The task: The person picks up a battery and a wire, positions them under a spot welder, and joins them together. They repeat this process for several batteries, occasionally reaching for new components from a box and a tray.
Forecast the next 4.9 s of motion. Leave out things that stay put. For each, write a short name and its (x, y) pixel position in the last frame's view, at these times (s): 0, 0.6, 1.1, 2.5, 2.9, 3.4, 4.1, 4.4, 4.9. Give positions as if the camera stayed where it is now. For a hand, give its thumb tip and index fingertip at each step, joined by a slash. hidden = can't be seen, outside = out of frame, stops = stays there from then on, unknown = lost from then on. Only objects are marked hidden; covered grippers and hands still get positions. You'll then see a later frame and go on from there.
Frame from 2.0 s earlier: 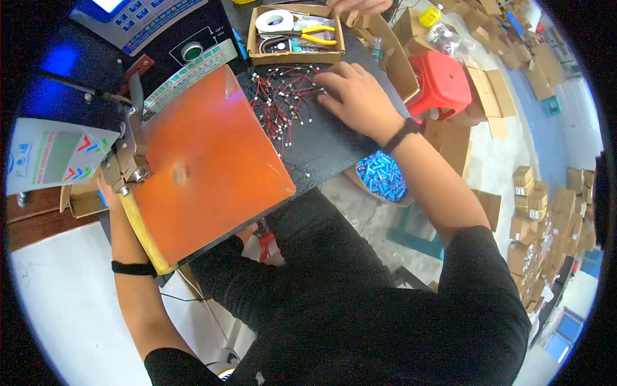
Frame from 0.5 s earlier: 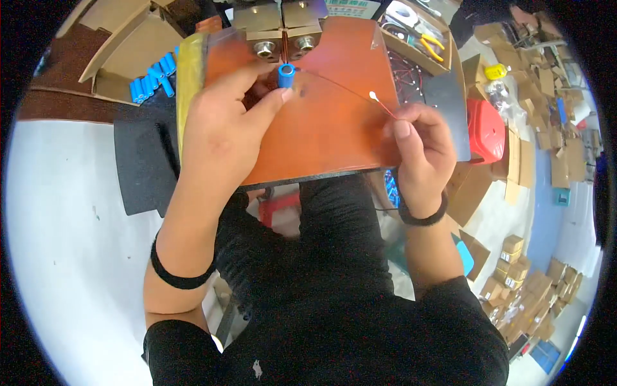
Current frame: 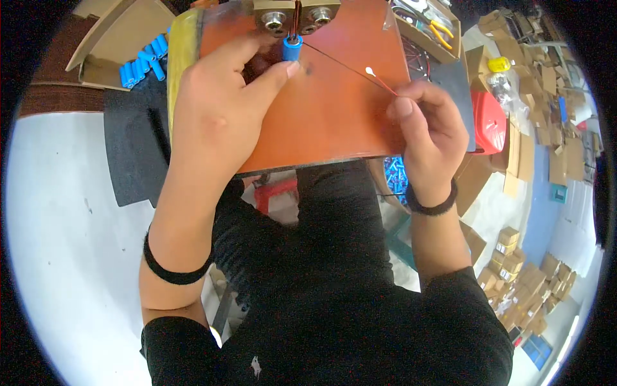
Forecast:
blue cylindrical battery: (292, 49) (282, 60) (289, 50) hidden hidden hidden hidden hidden hidden
red and black wire lead: (371, 80) (334, 55) (322, 53) hidden hidden hidden hidden hidden hidden
blue cylindrical battery: hidden hidden hidden hidden (126, 94) (154, 156) (206, 122) (293, 73) (284, 65)
red and black wire lead: hidden hidden hidden hidden hidden hidden (462, 78) (457, 78) (399, 48)
left hand: (294, 72)/(279, 53) (287, 89)/(279, 60) (291, 71)/(283, 48) (163, 68)/(151, 68) (127, 106)/(128, 94) (157, 177)/(150, 158) (216, 151)/(210, 118) (296, 93)/(289, 66) (287, 84)/(273, 60)
right hand: (397, 101)/(399, 97) (373, 71)/(371, 41) (348, 67)/(347, 43) (468, 177)/(470, 170) (454, 116)/(457, 110) (434, 91)/(432, 87) (486, 82)/(486, 75) (474, 81)/(484, 79) (441, 58)/(462, 55)

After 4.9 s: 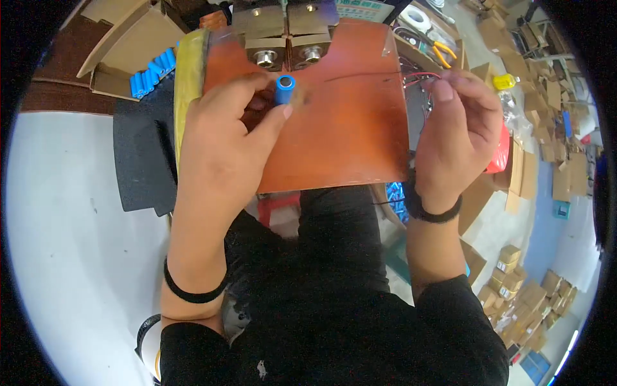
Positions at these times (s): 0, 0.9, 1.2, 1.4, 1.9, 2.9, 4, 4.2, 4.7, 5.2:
blue cylindrical battery: (283, 91) (295, 80) (295, 78) (289, 78) (295, 114) (293, 73) (289, 75) (325, 114) (458, 203) hidden
red and black wire lead: (395, 74) (367, 119) (365, 123) (361, 127) (355, 84) (341, 89) (326, 84) hidden hidden hidden
left hand: (286, 110)/(273, 85) (295, 102)/(279, 74) (296, 100)/(280, 75) (292, 97)/(278, 71) (297, 137)/(292, 104) (300, 91)/(289, 70) (298, 94)/(284, 81) (318, 131)/(307, 106) (156, 70)/(167, 57) (125, 79)/(120, 69)
right hand: (437, 85)/(458, 81) (395, 161)/(437, 178) (403, 166)/(429, 174) (396, 156)/(431, 167) (397, 87)/(400, 68) (352, 53)/(358, 43) (333, 52)/(337, 39) (404, 83)/(386, 48) (479, 205)/(482, 194) (447, 131)/(453, 121)

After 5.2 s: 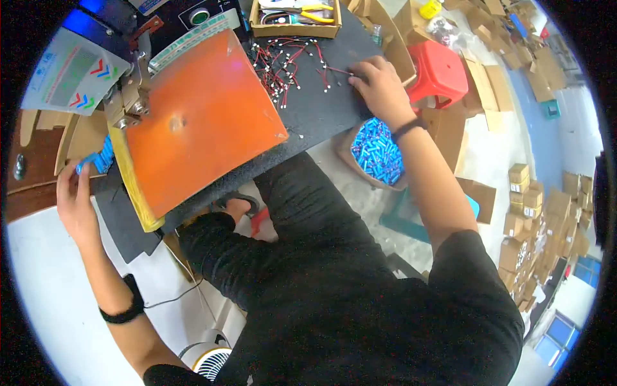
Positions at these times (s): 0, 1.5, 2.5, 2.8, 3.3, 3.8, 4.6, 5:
blue cylindrical battery: (83, 166) (183, 131) (169, 116) (167, 117) (167, 116) (172, 130) (172, 114) (170, 113)
red and black wire lead: (339, 71) (253, 93) (232, 81) (230, 84) (225, 84) (200, 121) (191, 107) (191, 108)
left hand: (85, 169)/(80, 163) (185, 143)/(173, 124) (174, 129)/(161, 113) (173, 131)/(161, 115) (175, 131)/(163, 118) (178, 145)/(173, 128) (172, 130)/(167, 121) (170, 129)/(168, 119)
right hand: (358, 79)/(360, 67) (292, 103)/(296, 94) (271, 85)/(273, 78) (267, 87)/(268, 79) (264, 85)/(265, 76) (213, 111)/(224, 107) (197, 87)/(208, 83) (195, 88)/(206, 83)

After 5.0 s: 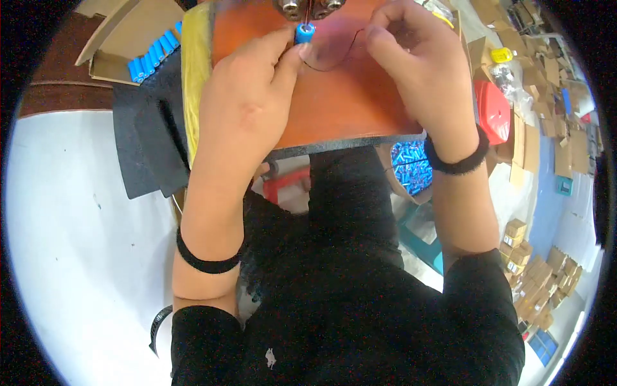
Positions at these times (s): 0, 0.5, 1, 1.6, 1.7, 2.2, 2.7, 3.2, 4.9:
blue cylindrical battery: (304, 34) (476, 128) hidden hidden hidden hidden hidden hidden hidden
red and black wire lead: (351, 45) (504, 142) hidden hidden hidden hidden hidden hidden hidden
blue cylindrical battery: hidden hidden hidden (233, 70) (239, 65) (308, 58) (314, 60) (308, 49) (305, 35)
red and black wire lead: hidden hidden (430, 78) (434, 77) (436, 76) (455, 73) (476, 62) (417, 16) (381, 18)
left hand: (300, 51)/(290, 40) (175, 35)/(171, 24) (164, 42)/(161, 34) (226, 78)/(234, 54) (230, 75)/(238, 52) (301, 76)/(298, 45) (314, 78)/(307, 50) (310, 66)/(301, 42) (305, 55)/(288, 33)
right hand: (374, 30)/(384, 33) (522, 138)/(517, 137) (481, 148)/(485, 139) (450, 89)/(452, 85) (448, 90)/(448, 87) (473, 84)/(472, 68) (499, 66)/(486, 51) (425, 24)/(421, 14) (407, 33)/(404, 22)

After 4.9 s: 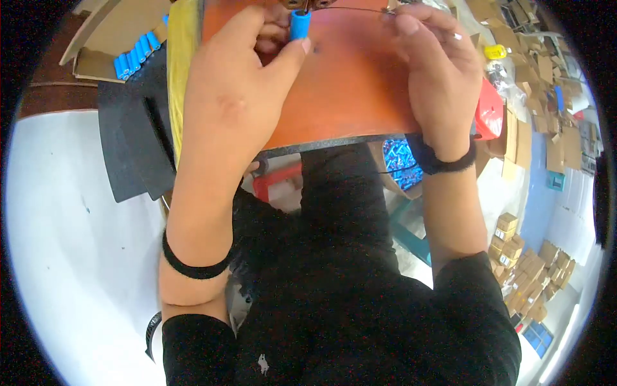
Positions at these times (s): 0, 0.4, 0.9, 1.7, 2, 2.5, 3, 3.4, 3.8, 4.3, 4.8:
blue cylindrical battery: (300, 26) (302, 87) (297, 23) (301, 23) (301, 22) (309, 31) (466, 155) hidden hidden hidden hidden
red and black wire lead: (381, 11) (379, 40) (333, 13) (325, 17) (321, 17) (332, 26) hidden hidden hidden hidden hidden
blue cylindrical battery: hidden hidden hidden hidden hidden hidden hidden hidden (122, 89) (97, 148) (184, 121)
left hand: (300, 47)/(281, 23) (304, 102)/(303, 65) (302, 38)/(285, 23) (303, 39)/(285, 28) (301, 39)/(285, 25) (313, 54)/(299, 39) (165, 39)/(157, 32) (154, 39)/(148, 20) (127, 97)/(117, 78) (111, 166)/(95, 137) (198, 148)/(179, 100)
right hand: (409, 26)/(405, 15) (412, 47)/(406, 32) (360, 8)/(350, 7) (351, 7)/(341, 14) (345, 8)/(336, 17) (352, 16)/(344, 22) (479, 155)/(477, 151) (447, 103)/(448, 91) (398, 70)/(401, 62) (454, 29)/(456, 16) (494, 29)/(485, 22)

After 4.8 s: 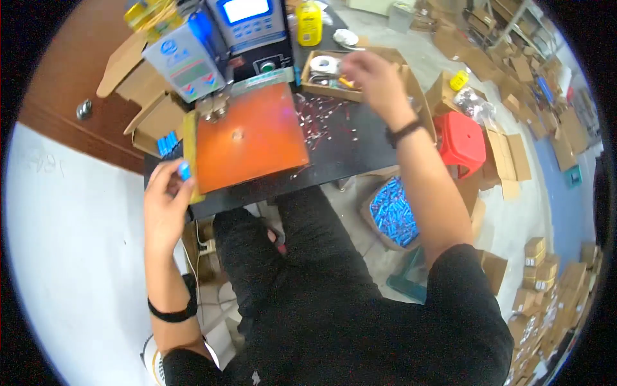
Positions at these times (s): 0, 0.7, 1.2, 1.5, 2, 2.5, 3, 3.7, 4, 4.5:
blue cylindrical battery: (184, 172) (237, 141) (234, 139) (236, 138) (237, 131) (212, 167) (218, 234) (217, 184) (207, 158) (218, 151)
red and black wire lead: hidden (289, 103) (282, 115) (283, 123) (273, 114) (274, 143) hidden hidden (268, 139) (274, 127)
left hand: (189, 183)/(183, 164) (238, 150)/(233, 135) (236, 149)/(231, 133) (236, 148)/(232, 132) (239, 141)/(233, 126) (221, 156)/(232, 155) (237, 218)/(243, 215) (227, 188)/(217, 163) (214, 156)/(206, 140) (219, 159)/(215, 146)
right hand: (343, 67)/(342, 66) (300, 100)/(304, 96) (299, 113)/(308, 103) (303, 116)/(308, 106) (298, 105)/(298, 98) (285, 152)/(293, 137) (276, 234)/(271, 228) (298, 152)/(301, 154) (287, 139)/(289, 140) (292, 129)/(294, 130)

